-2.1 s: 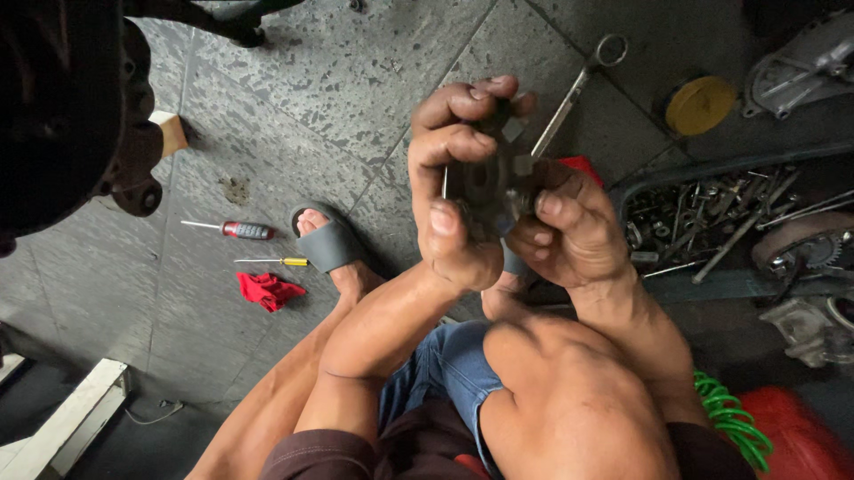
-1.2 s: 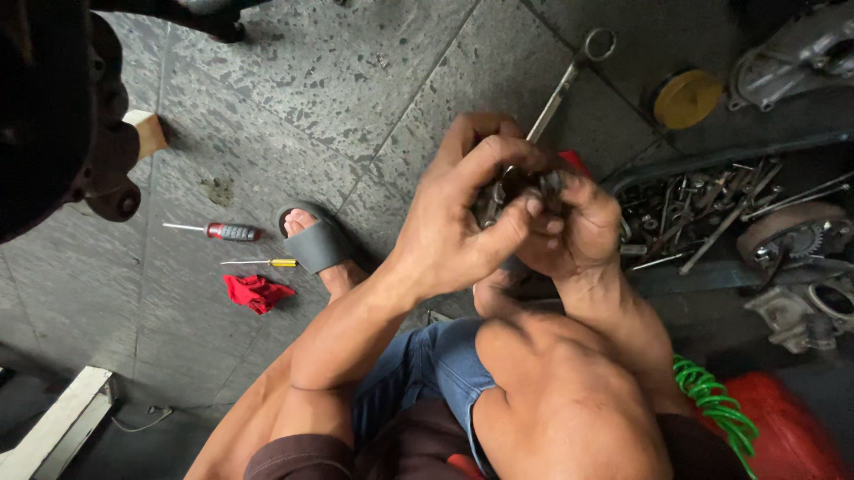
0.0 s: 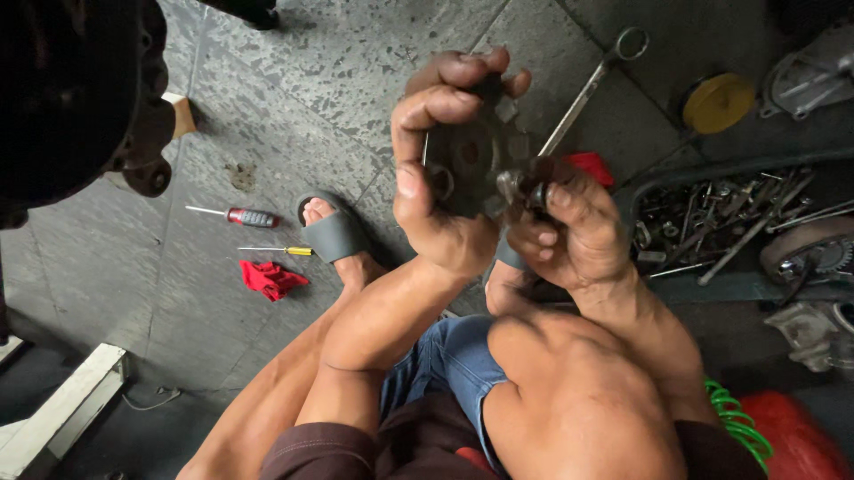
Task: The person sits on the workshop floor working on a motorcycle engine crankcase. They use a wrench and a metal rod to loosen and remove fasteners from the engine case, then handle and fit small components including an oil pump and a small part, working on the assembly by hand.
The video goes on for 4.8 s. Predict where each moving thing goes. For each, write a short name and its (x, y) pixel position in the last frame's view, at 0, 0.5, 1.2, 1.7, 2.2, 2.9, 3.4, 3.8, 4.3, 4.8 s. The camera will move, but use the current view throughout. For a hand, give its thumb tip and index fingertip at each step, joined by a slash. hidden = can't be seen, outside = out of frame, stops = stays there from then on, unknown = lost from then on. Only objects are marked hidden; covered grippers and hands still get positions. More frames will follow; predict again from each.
round metal ramp plate: (472, 157) (490, 164) (500, 179) (501, 158) (505, 182) (420, 132) (379, 124) (415, 128) (480, 154) (520, 173)
small black slider piece: (536, 196) (532, 196) (533, 200) hidden hidden (678, 175) (641, 182) hidden hidden hidden
left hand: (403, 175)/(470, 131) (443, 186)/(501, 133) (460, 191)/(519, 150) (449, 168)/(465, 72) (449, 137)/(538, 126) (361, 93)/(439, 79) (309, 91)/(388, 78) (352, 88)/(427, 79) (421, 102)/(515, 103) (494, 124)/(563, 132)
right hand: (561, 194)/(533, 177) (559, 196)/(531, 174) (560, 195)/(533, 175) (565, 177)/(553, 165) (554, 167)/(558, 138) (737, 173)/(703, 156) (666, 179)/(653, 167) (616, 163)/(612, 155) (560, 150)/(553, 138) (564, 167)/(563, 160)

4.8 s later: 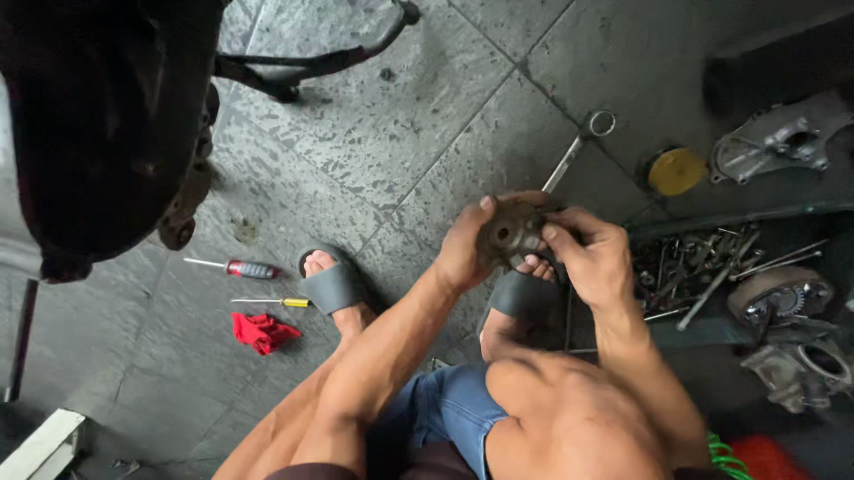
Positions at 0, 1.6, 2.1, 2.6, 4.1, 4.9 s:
round metal ramp plate: (510, 233) (482, 186) (399, 241) (314, 297) (307, 448) (441, 292)
small bent metal clip: hidden hidden hidden hidden (594, 346) (606, 326)
left hand: (487, 193)/(546, 199) (456, 148)/(499, 158) unknown
right hand: (547, 227)/(546, 222) (603, 184)/(581, 188) (707, 253)/(686, 257) (675, 349)/(666, 358) (606, 348)/(593, 347) (607, 339)/(624, 336)

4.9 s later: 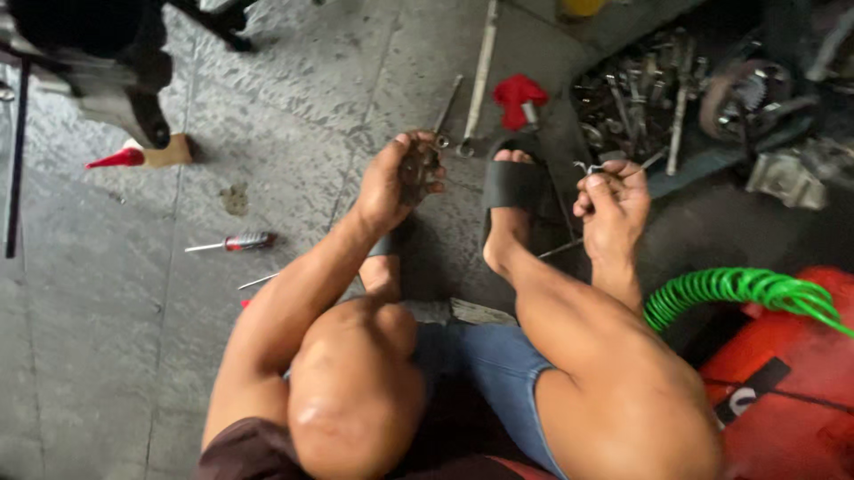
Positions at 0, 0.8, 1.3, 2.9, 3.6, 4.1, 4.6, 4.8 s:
round metal ramp plate: (418, 171) (394, 112) (419, 128) (394, 117) (394, 118) (400, 123) stops
small bent metal clip: (586, 168) (524, 156) (457, 140) hidden hidden hidden (481, 94) (501, 93)
left hand: (402, 135)/(432, 138) (381, 80)/(412, 83) (399, 94)/(438, 95) (391, 117)/(382, 95) (391, 125)/(377, 95) (391, 104)/(383, 83) (458, 103)/(459, 105) (462, 102)/(468, 101)
right hand: (591, 179)/(606, 169) (535, 159)/(536, 153) (456, 148)/(456, 118) unknown

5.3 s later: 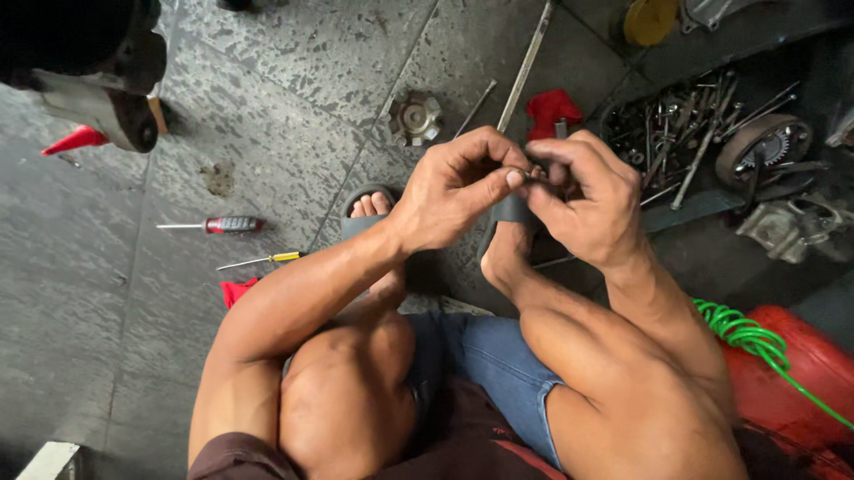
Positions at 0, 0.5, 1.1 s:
small bent metal clip: (535, 175) (556, 175) (564, 177)
left hand: (517, 175)/(522, 170) (525, 164)/(543, 169) (539, 193)/(530, 186)
right hand: (530, 183)/(541, 153) (582, 177)/(581, 171) (594, 175)/(594, 171)

